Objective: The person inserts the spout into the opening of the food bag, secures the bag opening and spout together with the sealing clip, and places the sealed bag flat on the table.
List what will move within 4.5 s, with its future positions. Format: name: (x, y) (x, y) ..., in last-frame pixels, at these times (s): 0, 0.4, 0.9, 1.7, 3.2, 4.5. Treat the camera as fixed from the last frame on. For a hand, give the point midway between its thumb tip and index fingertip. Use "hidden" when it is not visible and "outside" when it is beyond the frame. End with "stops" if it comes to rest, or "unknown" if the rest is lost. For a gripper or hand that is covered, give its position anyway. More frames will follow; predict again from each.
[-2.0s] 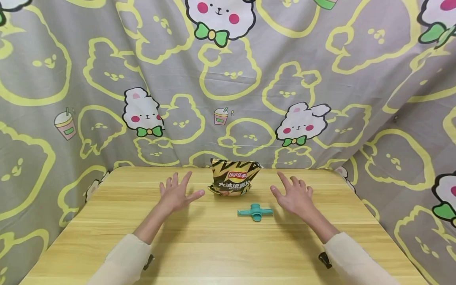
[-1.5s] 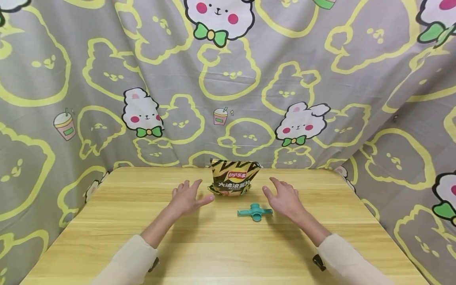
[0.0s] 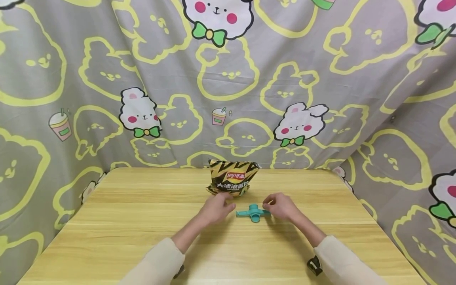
right hand: (264, 207) (263, 208) (263, 212) (261, 215) (259, 216) (248, 208)

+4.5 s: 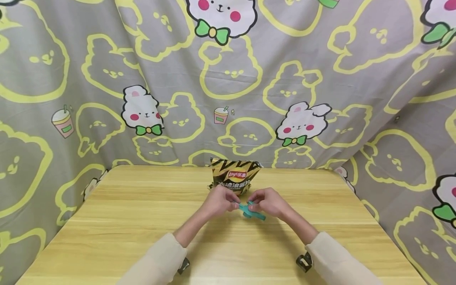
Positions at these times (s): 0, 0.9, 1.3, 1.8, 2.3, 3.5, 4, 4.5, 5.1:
left hand: (240, 207) (238, 206) (238, 207) (238, 206) (239, 207) (240, 209) (237, 209) (234, 214) (232, 218)

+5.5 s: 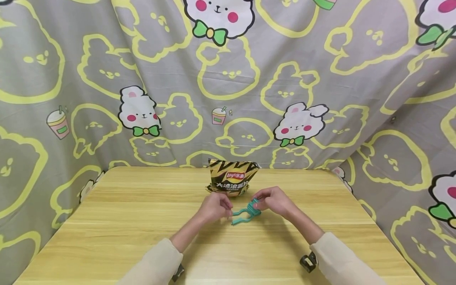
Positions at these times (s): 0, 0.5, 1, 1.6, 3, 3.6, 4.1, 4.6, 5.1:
teal capped spout: (254, 206) (254, 204) (254, 204) (254, 205) (264, 167) (259, 166) stops
left hand: (231, 214) (233, 196) (241, 168) (244, 160) (235, 165) stops
right hand: (254, 205) (254, 202) (254, 202) (254, 201) (265, 165) (260, 164) (258, 164) stops

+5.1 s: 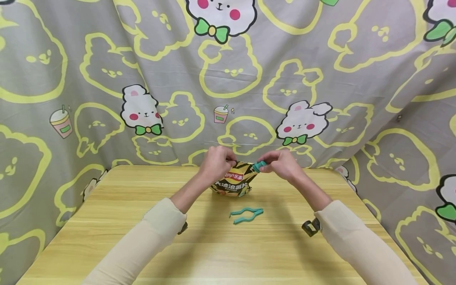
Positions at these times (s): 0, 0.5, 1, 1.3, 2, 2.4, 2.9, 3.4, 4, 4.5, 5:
right hand: (260, 166) (259, 168) (258, 169) (257, 169) (258, 169) (259, 168) (262, 168) (268, 176) (263, 199) (260, 212) (256, 219)

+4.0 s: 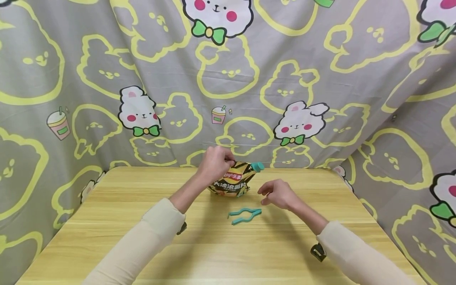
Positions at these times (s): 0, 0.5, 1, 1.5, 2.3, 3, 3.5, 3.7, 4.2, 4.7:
teal sealing clip: (246, 215) (246, 215) (245, 215) (245, 216) (246, 215) (252, 201) (259, 196) (263, 191) (268, 181) (263, 176)
right hand: (261, 200) (258, 212) (253, 219) (255, 221) (258, 219) (265, 209) (272, 203) (276, 199) (280, 190) (275, 185)

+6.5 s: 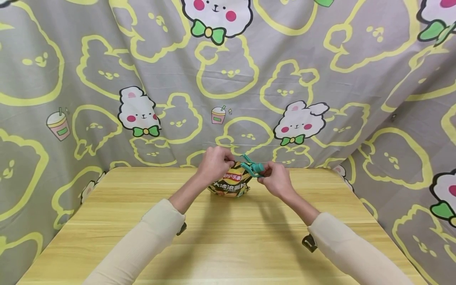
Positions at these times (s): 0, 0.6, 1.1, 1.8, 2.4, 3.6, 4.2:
left hand: (235, 164) (234, 164) (234, 164) (235, 164) (235, 164) (242, 163) (251, 165)

